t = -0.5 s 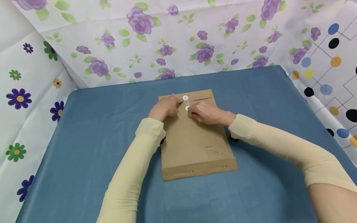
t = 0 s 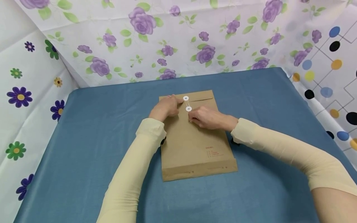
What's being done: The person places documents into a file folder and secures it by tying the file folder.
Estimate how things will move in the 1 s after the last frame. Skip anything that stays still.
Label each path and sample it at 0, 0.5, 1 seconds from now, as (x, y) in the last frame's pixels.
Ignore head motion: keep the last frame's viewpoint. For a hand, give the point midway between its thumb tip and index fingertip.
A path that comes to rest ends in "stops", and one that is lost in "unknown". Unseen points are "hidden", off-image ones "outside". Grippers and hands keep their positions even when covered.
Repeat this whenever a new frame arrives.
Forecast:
right hand: (189, 122) (189, 131) unknown

